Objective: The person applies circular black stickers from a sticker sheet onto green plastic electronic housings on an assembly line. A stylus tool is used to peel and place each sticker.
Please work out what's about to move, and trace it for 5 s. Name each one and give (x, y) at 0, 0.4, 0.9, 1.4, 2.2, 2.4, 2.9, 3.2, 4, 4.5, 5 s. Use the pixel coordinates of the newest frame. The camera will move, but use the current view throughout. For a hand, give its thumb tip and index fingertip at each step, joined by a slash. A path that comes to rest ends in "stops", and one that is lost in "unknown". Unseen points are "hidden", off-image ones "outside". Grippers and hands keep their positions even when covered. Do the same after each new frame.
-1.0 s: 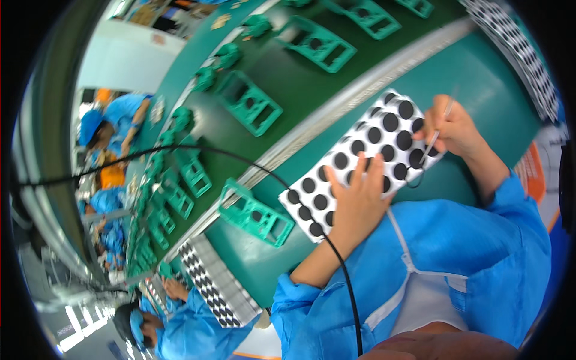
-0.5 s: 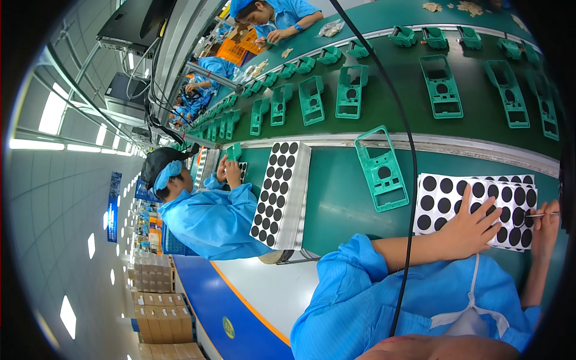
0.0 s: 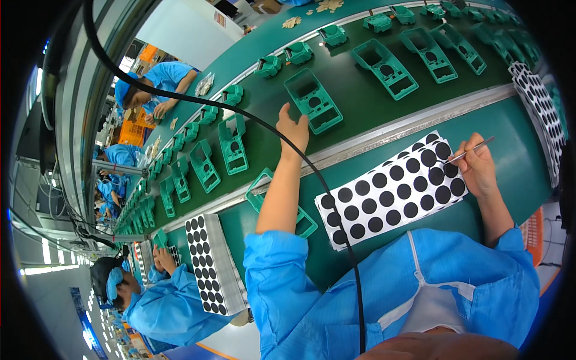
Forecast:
green plastic housing: (314, 101) (338, 115) (367, 188) (366, 192) (364, 191) (363, 192) (362, 192) (361, 192) (362, 189) stops
metal stylus tool: (470, 149) (479, 145) (456, 152) (417, 177) (411, 181) (409, 183) (408, 182) (405, 181) (405, 182) (404, 181) (402, 198)
round black sticker: (450, 168) (428, 175) (398, 183) (369, 191) (366, 190) stops
left hand: (302, 116)/(286, 107) (341, 131)/(325, 110) (367, 210)/(353, 187) (364, 215)/(354, 191) (363, 216)/(351, 190) (362, 216)/(352, 192) (358, 219)/(355, 204) (359, 220)/(355, 204) (362, 218)/(361, 202) (362, 215)/(365, 199) (360, 215)/(366, 198)
right hand: (468, 150)/(469, 148) (479, 143)/(478, 144) (440, 151)/(441, 150) (403, 180)/(403, 179) (397, 184)/(393, 187) (393, 186)/(390, 187) (391, 187)/(390, 188) (388, 185)/(388, 187) (387, 185)/(386, 186) (387, 185)/(387, 185) (385, 194)/(383, 190)

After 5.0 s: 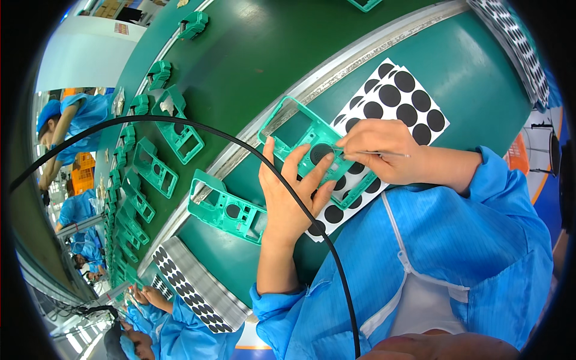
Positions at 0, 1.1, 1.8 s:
green plastic housing: (319, 153) (323, 156) (328, 146)
metal stylus tool: (376, 153) (402, 174) (383, 144)
round black sticker: (321, 154) (327, 158) (332, 148)
left hand: (327, 182)/(328, 161) (337, 180)/(320, 156) (341, 175)/(324, 158)
right hand: (351, 152)/(348, 149) (370, 147)/(362, 151) (366, 132)/(355, 116)

